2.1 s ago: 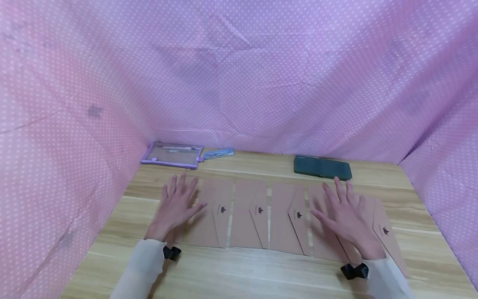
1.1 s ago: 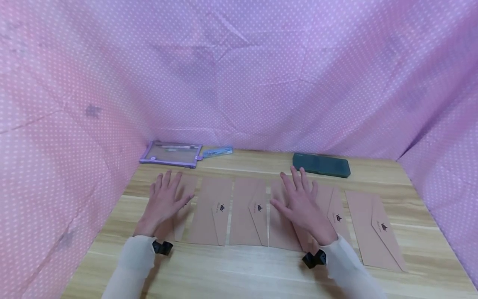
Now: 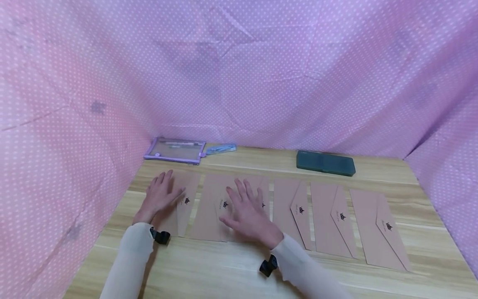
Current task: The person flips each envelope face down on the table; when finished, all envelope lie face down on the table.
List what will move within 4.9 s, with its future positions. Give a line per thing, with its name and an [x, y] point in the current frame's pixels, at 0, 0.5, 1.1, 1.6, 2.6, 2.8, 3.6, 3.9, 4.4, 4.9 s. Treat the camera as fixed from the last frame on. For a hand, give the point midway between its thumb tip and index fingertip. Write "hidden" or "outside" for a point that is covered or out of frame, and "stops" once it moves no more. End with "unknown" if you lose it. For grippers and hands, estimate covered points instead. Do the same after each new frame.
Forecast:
left hand: [173, 179] [172, 180] [170, 181] [165, 179] [160, 186] [159, 184] [153, 182] [151, 180] [146, 181] [143, 183]
right hand: [221, 203] [203, 207] [190, 211] [180, 218] [178, 222] [176, 223] unknown

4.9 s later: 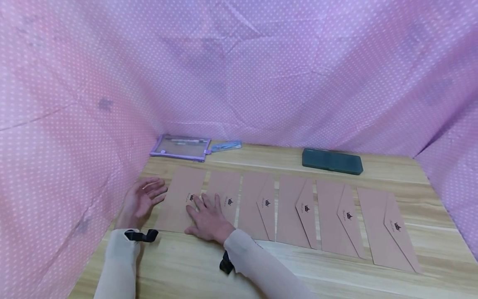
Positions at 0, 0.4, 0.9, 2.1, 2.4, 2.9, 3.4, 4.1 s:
brown paper envelope: [180, 199] [180, 198] [179, 197] [182, 195] [184, 195] [187, 194] [195, 195] [200, 196]
left hand: [149, 180] [149, 185] [148, 184] [154, 182] [157, 183] [161, 185] [167, 186] [172, 189]
right hand: [181, 220] [181, 220] [179, 217] [172, 203] [171, 199] [176, 193] [185, 189] [191, 187]

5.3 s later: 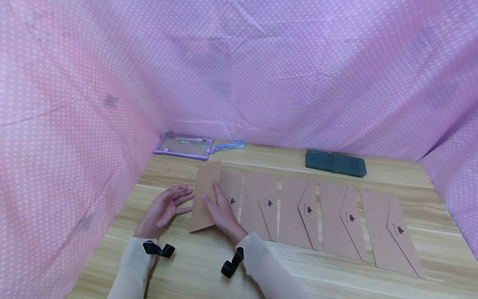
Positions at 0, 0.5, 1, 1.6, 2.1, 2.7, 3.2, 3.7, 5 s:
brown paper envelope: hidden [204, 195] [200, 193] [192, 193] [186, 193] stops
left hand: [177, 190] [182, 193] [183, 197] [174, 197] [168, 195] stops

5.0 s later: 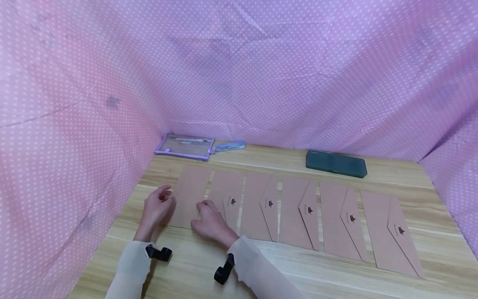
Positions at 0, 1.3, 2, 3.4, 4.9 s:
left hand: [167, 193] [186, 187] [193, 193] [189, 191] [194, 195]
right hand: [191, 215] [220, 205] [230, 214] unknown

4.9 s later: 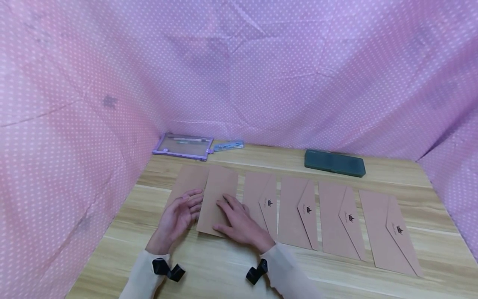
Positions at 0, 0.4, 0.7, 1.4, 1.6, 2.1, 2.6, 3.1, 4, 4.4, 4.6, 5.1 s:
brown paper envelope: [218, 200] [217, 199] [216, 198] [218, 198] [220, 198] [225, 199] [231, 200] [238, 202] [238, 201] [234, 201] [230, 200] [220, 197]
left hand: [192, 195] [191, 195] [191, 195] [195, 195] [199, 197] [209, 200] [215, 204] [216, 205] [217, 207] [216, 211] [211, 209] [198, 205]
right hand: [212, 215] [210, 212] [207, 208] [208, 201] [211, 198] [218, 196] [231, 196] [244, 200] [247, 201] [243, 201] [241, 202] [237, 203]

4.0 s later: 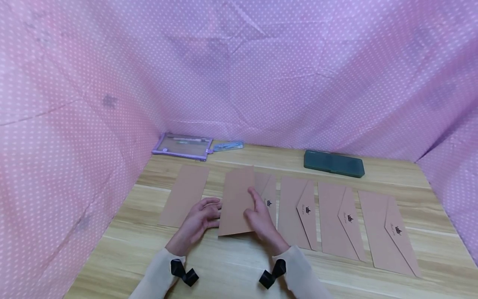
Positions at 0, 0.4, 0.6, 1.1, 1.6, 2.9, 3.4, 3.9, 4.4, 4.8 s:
brown paper envelope: [238, 201] [234, 201] [230, 200] [219, 197] [216, 198] [219, 200] stops
left hand: [216, 207] [216, 211] [211, 209] [198, 205] [196, 204] [196, 201] [196, 201] [197, 201] [195, 199] [195, 196]
right hand: [246, 202] [242, 201] [240, 202] [237, 203] [231, 205] [234, 210] [235, 212] [235, 213] [235, 213] [243, 209]

